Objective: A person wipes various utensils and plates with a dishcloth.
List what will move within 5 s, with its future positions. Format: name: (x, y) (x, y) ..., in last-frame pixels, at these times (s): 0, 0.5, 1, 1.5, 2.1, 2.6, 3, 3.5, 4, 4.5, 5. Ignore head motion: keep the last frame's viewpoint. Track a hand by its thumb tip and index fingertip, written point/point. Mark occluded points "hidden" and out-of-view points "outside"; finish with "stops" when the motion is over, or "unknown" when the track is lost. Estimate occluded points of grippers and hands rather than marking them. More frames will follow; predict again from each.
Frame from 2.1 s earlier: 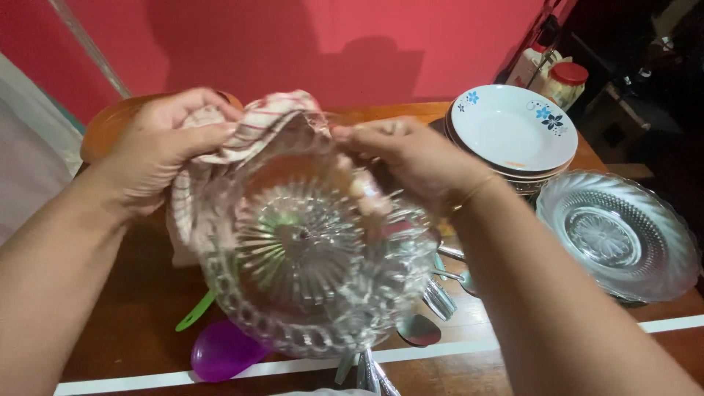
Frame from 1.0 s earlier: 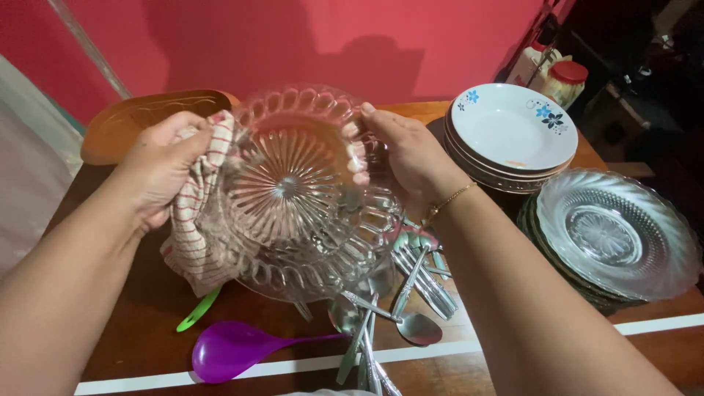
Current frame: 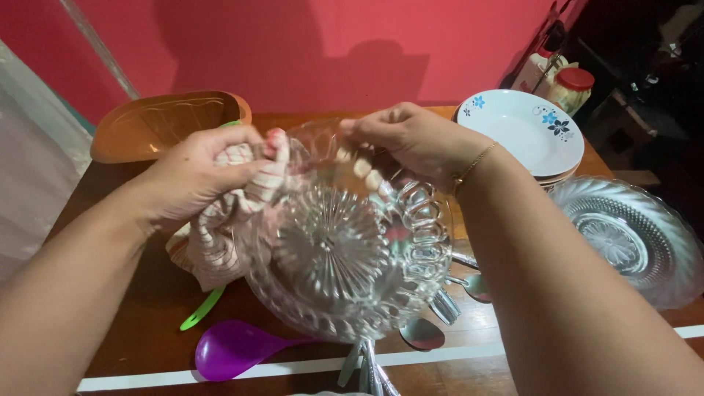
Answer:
clear cut-glass plate: (339, 235) (308, 189) (322, 212) (340, 232) (311, 184) (319, 222) (312, 241) (309, 260) (282, 206) (293, 226) (310, 227)
red-and-white checked dishcloth: (225, 215) (207, 206) (226, 205) (230, 207) (211, 204) (223, 196) (243, 180) (254, 189) (195, 208) (212, 183) (222, 189)
left hand: (264, 170)/(271, 158) (213, 134)/(218, 128) (250, 148)/(250, 141) (261, 173)/(266, 158) (218, 137)/(227, 137) (247, 135)/(254, 124) (289, 145)/(280, 142) (306, 166)/(290, 159) (204, 143)/(207, 144) (234, 128)/(231, 134) (242, 133)/(243, 135)
right hand: (346, 124)/(346, 158) (368, 113)/(362, 136) (364, 121)/(355, 151) (359, 131)/(358, 157) (381, 111)/(375, 138) (344, 128)/(353, 159) (310, 149)/(326, 178) (312, 164)/(321, 189) (353, 135)/(342, 154) (341, 134)/(322, 147) (341, 126)/(338, 159)

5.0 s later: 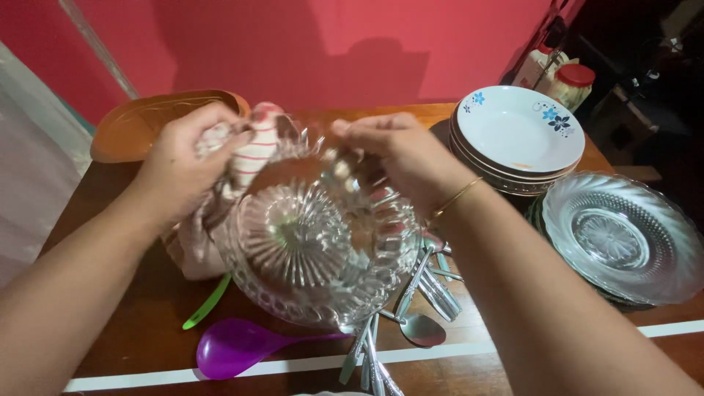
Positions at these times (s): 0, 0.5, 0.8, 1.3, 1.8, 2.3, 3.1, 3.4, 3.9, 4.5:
clear cut-glass plate: (312, 225) (287, 239) (280, 214) (311, 232) (325, 218) (286, 234) (304, 217) (292, 261) (300, 265) (298, 199)
red-and-white checked dishcloth: (225, 189) (226, 177) (193, 211) (210, 208) (216, 204) (218, 186) (205, 198) (257, 187) (250, 190) (201, 220)
left hand: (244, 133)/(246, 136) (262, 129)/(252, 129) (205, 133)/(210, 143) (230, 148)/(229, 151) (236, 150)/(232, 150) (251, 130)/(240, 134) (221, 142)/(220, 144) (294, 153)/(277, 152) (284, 152)/(277, 154) (213, 140)/(221, 140)
right hand: (342, 125)/(340, 158) (315, 143)/(289, 150) (350, 148)/(354, 178) (348, 133)/(352, 169) (343, 116)/(351, 150) (331, 139)/(305, 151) (348, 116)/(353, 162) (298, 165)/(311, 202) (303, 161)/(314, 199) (363, 133)/(354, 155)

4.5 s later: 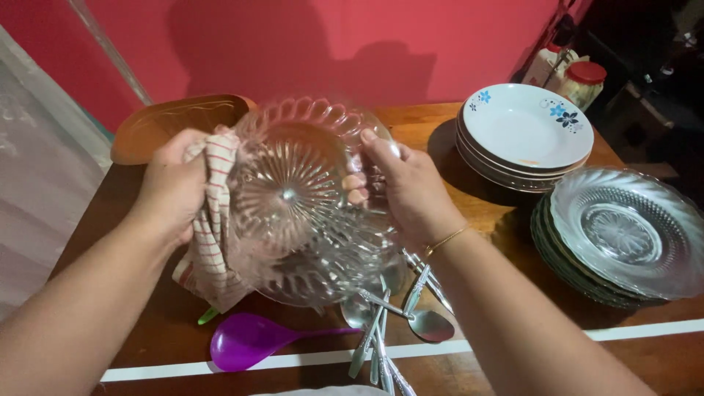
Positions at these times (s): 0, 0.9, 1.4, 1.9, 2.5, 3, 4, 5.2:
clear cut-glass plate: (306, 200) (313, 230) (328, 251) (306, 197) (330, 220) (309, 233) (325, 253) (318, 268)
red-and-white checked dishcloth: (215, 222) (252, 186) (249, 200) (218, 224) (224, 216) (223, 212) (245, 209) (263, 210)
left hand: (225, 145)/(232, 145) (287, 135)/(283, 137) (303, 169)/(286, 163) (241, 146)/(236, 149) (262, 165)/(249, 168) (256, 156)/(248, 150) (289, 167)/(283, 165) (305, 175)/(286, 179)
right hand: (367, 134)/(359, 156) (308, 153)/(324, 181) (313, 158)/(330, 184) (368, 124)/(352, 161) (353, 130)/(363, 163) (359, 148)/(344, 158) (321, 164)/(325, 186) (311, 190)/(325, 210)

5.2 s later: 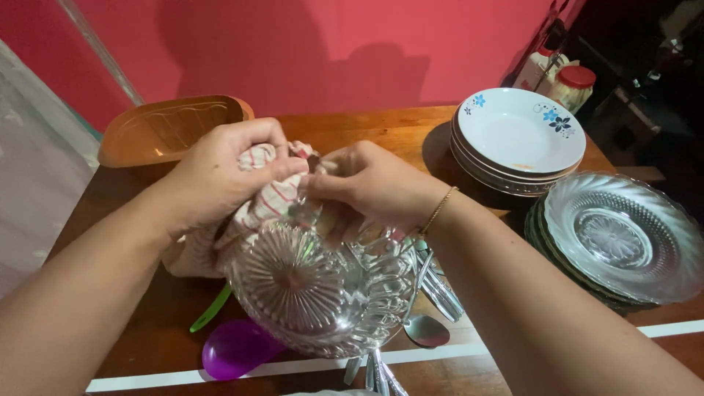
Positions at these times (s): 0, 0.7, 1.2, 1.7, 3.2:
clear cut-glass plate: (312, 266) (299, 275) (314, 264) (298, 194) (328, 185)
red-and-white checked dishcloth: (255, 207) (264, 200) (272, 198) (228, 215) (241, 277)
left hand: (299, 172)/(279, 175) (300, 145)/(288, 158) (312, 168)/(291, 166) (229, 176)/(237, 165) (236, 200)/(245, 192)
right hand: (305, 186)/(320, 207) (307, 193)/(311, 211) (314, 187)/(310, 202) (342, 116)/(351, 143) (388, 171)/(420, 143)

